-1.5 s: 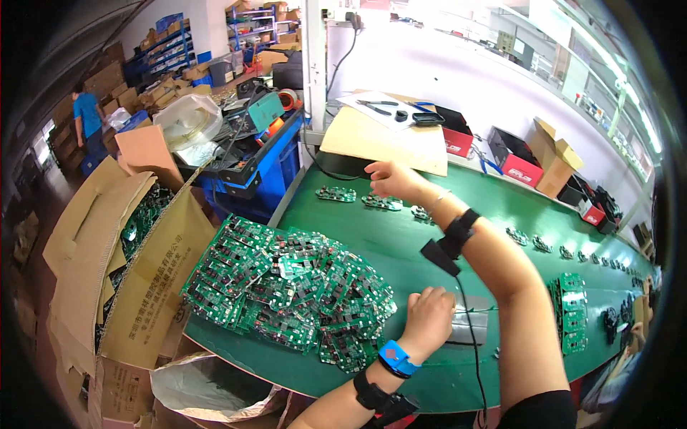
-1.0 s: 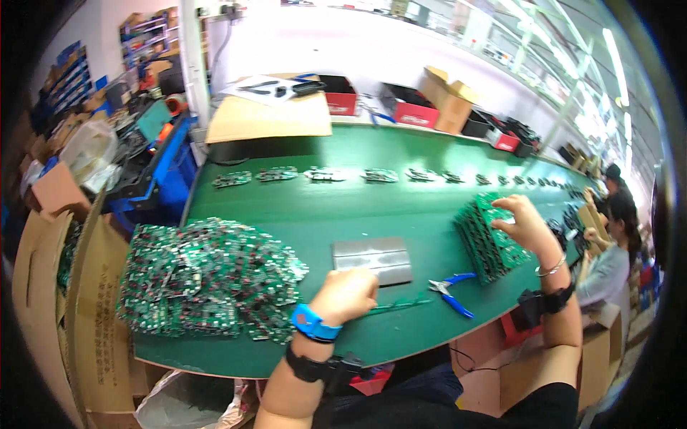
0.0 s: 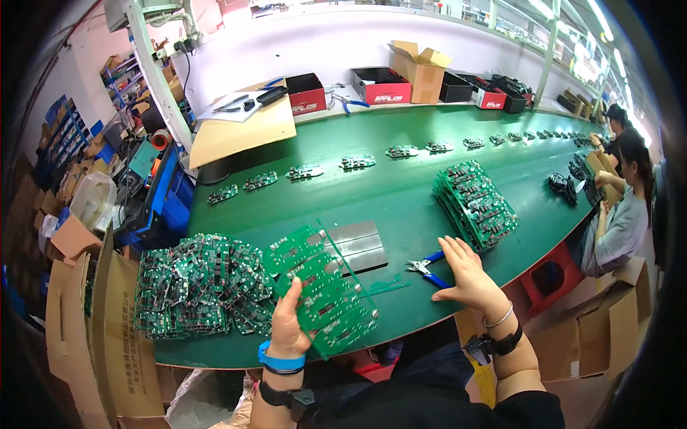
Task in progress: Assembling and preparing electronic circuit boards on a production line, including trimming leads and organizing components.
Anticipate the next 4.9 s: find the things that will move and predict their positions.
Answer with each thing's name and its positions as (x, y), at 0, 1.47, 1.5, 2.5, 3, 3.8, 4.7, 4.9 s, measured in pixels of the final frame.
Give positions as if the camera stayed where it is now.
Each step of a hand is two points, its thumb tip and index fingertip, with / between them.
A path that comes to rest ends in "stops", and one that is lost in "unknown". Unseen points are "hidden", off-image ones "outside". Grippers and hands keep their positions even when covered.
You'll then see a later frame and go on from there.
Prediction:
green four-board circuit panel: (320, 290) (337, 321) (337, 321) (338, 321) (322, 323) (326, 316) (325, 317) (323, 323)
blue-handled flush cutters: (425, 268) (360, 288) (360, 288) (359, 288) (382, 282) (370, 306) (364, 304) (387, 290)
left hand: (294, 278)/(318, 267) (313, 309)/(327, 289) (314, 309)/(327, 289) (315, 310)/(329, 292) (284, 309)/(324, 292) (291, 305)/(318, 287) (292, 306)/(320, 288) (282, 306)/(320, 290)
right hand: (435, 298)/(443, 240) (379, 301)/(370, 265) (380, 301)/(370, 265) (382, 300)/(369, 267) (396, 293)/(390, 266) (390, 318)/(380, 283) (384, 313)/(373, 284) (398, 301)/(394, 272)

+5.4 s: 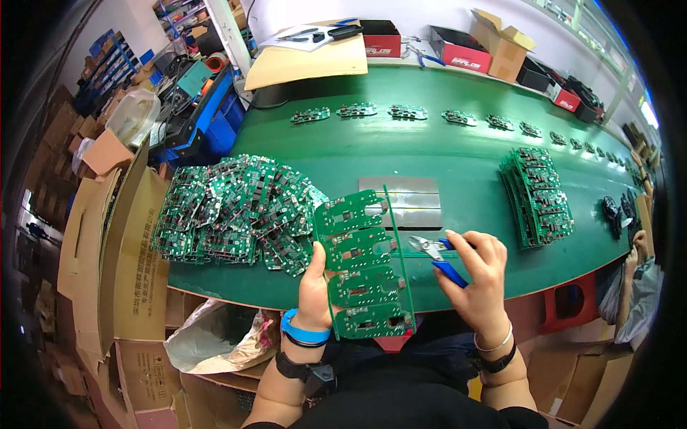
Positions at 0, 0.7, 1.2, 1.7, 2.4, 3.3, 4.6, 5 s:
green four-board circuit panel: (361, 265) (360, 256) (357, 256) (362, 271) (355, 241) (351, 239) (364, 267) (371, 257)
blue-handled flush cutters: (439, 253) (400, 287) (397, 286) (426, 260) (405, 300) (401, 298) (431, 257) (470, 266)
left hand: (317, 240)/(368, 230) (323, 237)/(350, 221) (319, 236)/(350, 222) (322, 242)/(369, 233) (311, 216)/(352, 205) (307, 214)/(339, 200) (327, 233)/(376, 223) (334, 223)/(383, 219)
right hand: (444, 272)/(452, 235) (421, 305)/(414, 265) (420, 303)/(411, 267) (432, 277)/(437, 246) (423, 317)/(418, 279) (418, 316)/(415, 276) (438, 272)/(446, 237) (470, 286)/(474, 248)

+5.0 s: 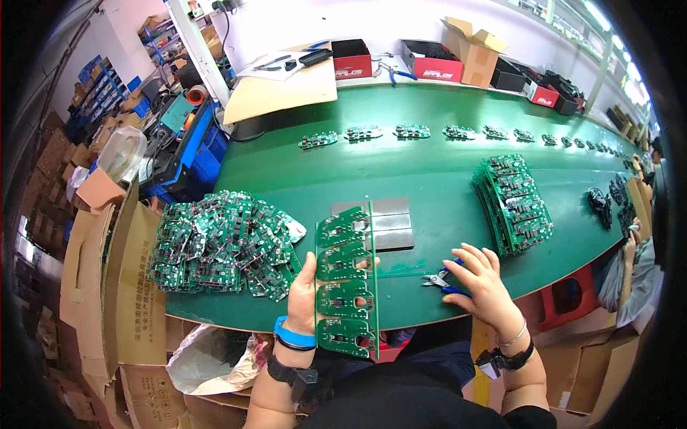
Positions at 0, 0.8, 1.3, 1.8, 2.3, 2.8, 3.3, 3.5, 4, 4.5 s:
green four-board circuit panel: (347, 280) (378, 197) (377, 201) (362, 197) (370, 194) (372, 218) (361, 202) (362, 203) (366, 193) hidden
thin green edge strip: hidden hidden hidden hidden (377, 223) (374, 273) stops
left hand: (310, 251)/(356, 244) (371, 200)/(377, 182) (375, 204)/(384, 184) (382, 179)/(370, 164) (375, 171)/(370, 167) (383, 197)/(382, 197) (361, 200)/(363, 190) (361, 202)/(357, 196) (356, 185)/(346, 181) (354, 169)/(348, 164)
right hand: (450, 298)/(449, 263) (392, 288)/(398, 284) (401, 269)/(407, 265) (399, 184)/(392, 165) (422, 211)/(425, 212) (419, 247)/(401, 227) (391, 192)/(390, 184) (391, 194)/(391, 185) (383, 170)/(387, 163) (406, 146)/(405, 145)

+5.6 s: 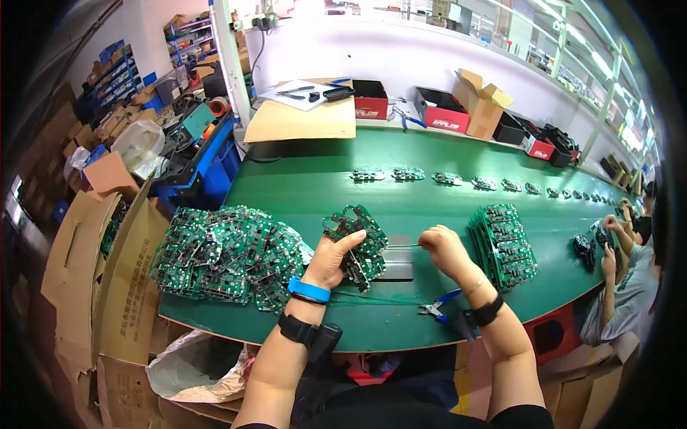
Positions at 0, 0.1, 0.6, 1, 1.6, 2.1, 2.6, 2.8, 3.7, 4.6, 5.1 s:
thin green edge strip: (391, 247) (396, 263) (374, 302) stops
small green circuit board: (355, 227) (351, 226) (362, 211) (329, 95) (302, 169) stops
small green circuit board: hidden hidden (358, 229) (357, 229) (338, 221) (321, 167) (301, 175) stops
small green circuit board: hidden hidden hidden hidden hidden (322, 223) (321, 219) (315, 218) (267, 174) stops
small green circuit board: (359, 268) (357, 267) (369, 270) (362, 258) (352, 256) (353, 260) (355, 256) (351, 252) (317, 242) (258, 230) hidden
left hand: (363, 233)/(363, 222) (361, 231)/(359, 220) (371, 222)/(374, 222) (339, 218)/(352, 213) (321, 222)/(327, 210) (321, 222)/(328, 211) (326, 217)/(328, 207) (315, 216)/(316, 204) (328, 226)/(304, 208) (244, 197)/(242, 203) (174, 202)/(175, 211)
right hand: (428, 246)/(424, 244) (436, 261)/(432, 256) (404, 210)/(409, 206) (358, 95)/(361, 93) (357, 204)/(360, 199) (335, 163)/(333, 158) (318, 177)/(317, 174) (341, 208)/(338, 206) (279, 167)/(277, 165) (526, 245)/(526, 230) (490, 262)/(516, 215)

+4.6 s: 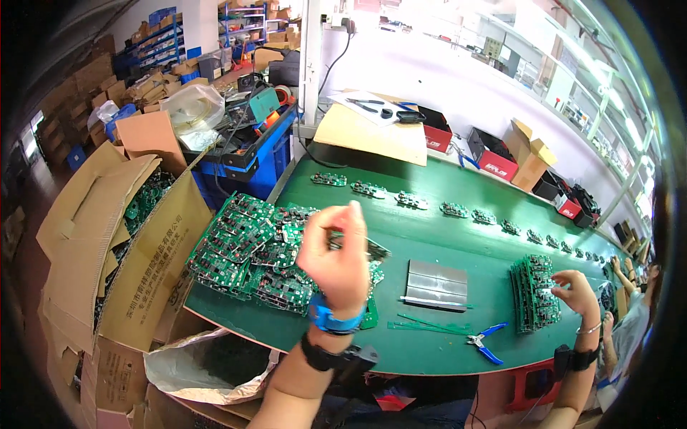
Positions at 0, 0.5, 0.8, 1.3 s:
left hand: (354, 207)/(350, 213) (233, 187)/(227, 198) (249, 200)/(235, 209) (433, 311)/(431, 293)
right hand: (553, 292)/(554, 279) (519, 303)/(546, 265) (516, 308)/(545, 270) (545, 327)/(528, 279)

